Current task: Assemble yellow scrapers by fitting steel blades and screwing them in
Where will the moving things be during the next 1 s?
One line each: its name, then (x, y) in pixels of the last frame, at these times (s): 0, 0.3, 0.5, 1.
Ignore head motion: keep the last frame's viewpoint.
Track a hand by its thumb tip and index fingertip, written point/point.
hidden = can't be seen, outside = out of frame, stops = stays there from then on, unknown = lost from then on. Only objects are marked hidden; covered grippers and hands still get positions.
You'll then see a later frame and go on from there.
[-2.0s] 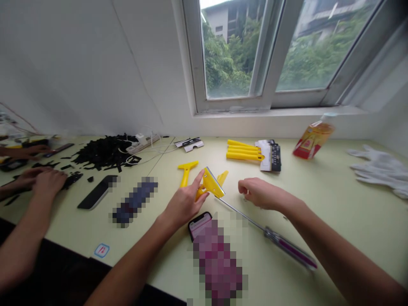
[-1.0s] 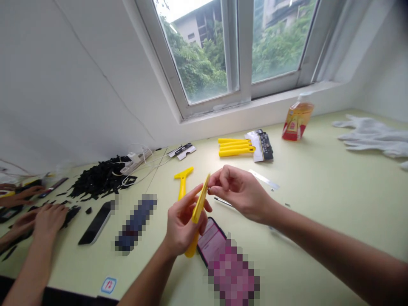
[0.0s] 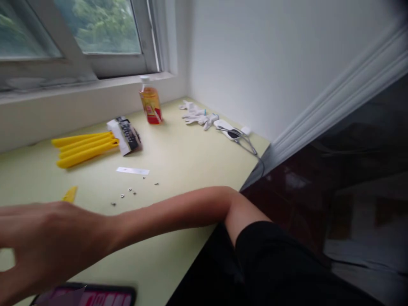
yellow scraper with steel blade: (36, 296) (45, 292) outside outside
small silver screw: (12, 246) (18, 243) (22, 241) hidden

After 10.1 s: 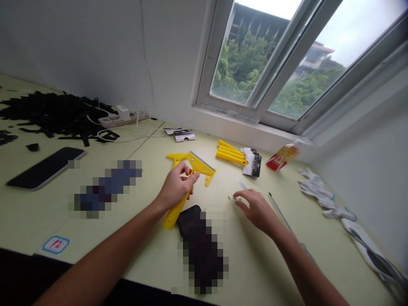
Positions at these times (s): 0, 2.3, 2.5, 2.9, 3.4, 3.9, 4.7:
yellow scraper with steel blade: (186, 186) hidden hidden (194, 186) (195, 184) (196, 187) (201, 169)

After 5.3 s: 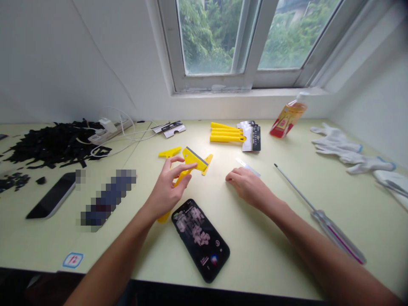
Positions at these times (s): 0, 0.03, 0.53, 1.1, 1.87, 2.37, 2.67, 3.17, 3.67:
yellow scraper with steel blade: (184, 175) (184, 175) (191, 194) (192, 200) (185, 191) (178, 184) (176, 182) (178, 187) (180, 187)
long screwdriver with clear and purple handle: (316, 214) (316, 214) (316, 214) (316, 214) (316, 214) (281, 170) (249, 182) (246, 184) (249, 186)
small silver screw: hidden hidden (206, 171) (206, 175) (192, 161) (183, 155) hidden hidden hidden
left hand: (191, 176)/(197, 166) (193, 177)/(197, 166) (196, 181)/(195, 169) (199, 187)/(199, 173) (191, 175)/(186, 162) (185, 169)/(180, 158) (180, 168)/(176, 159) (186, 171)/(182, 161) (188, 173)/(185, 163)
right hand: (231, 182)/(228, 185) (231, 181)/(228, 185) (212, 173)/(214, 173) (210, 173)/(216, 174) (293, 201)/(301, 187) (287, 186)/(282, 170) (252, 189)/(246, 175) (250, 192)/(245, 178) (253, 188)/(247, 191)

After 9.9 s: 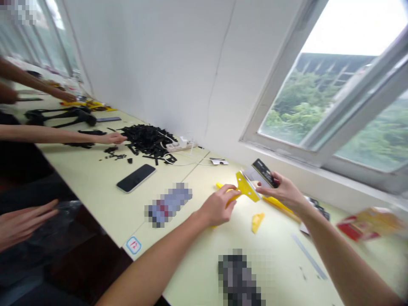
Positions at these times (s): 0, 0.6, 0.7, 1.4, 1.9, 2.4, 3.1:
yellow scraper with steel blade: (237, 192) (234, 193) (239, 196) (220, 184) (233, 193) (236, 194) (280, 226)
black and white cardboard sleeve: (262, 174) (283, 218) (277, 214) (252, 241) (252, 227) (248, 217) (274, 210)
left hand: (236, 202)/(245, 194) (240, 197)/(237, 184) (247, 204)/(243, 189) (223, 177)/(216, 173) (243, 193)/(230, 184) (244, 188)/(231, 182) (264, 209)/(261, 191)
right hand: (259, 189)/(262, 181) (299, 226)/(289, 205) (294, 220)/(283, 201) (260, 254)/(253, 238) (258, 236)/(259, 229) (256, 225)/(255, 208) (289, 215)/(289, 203)

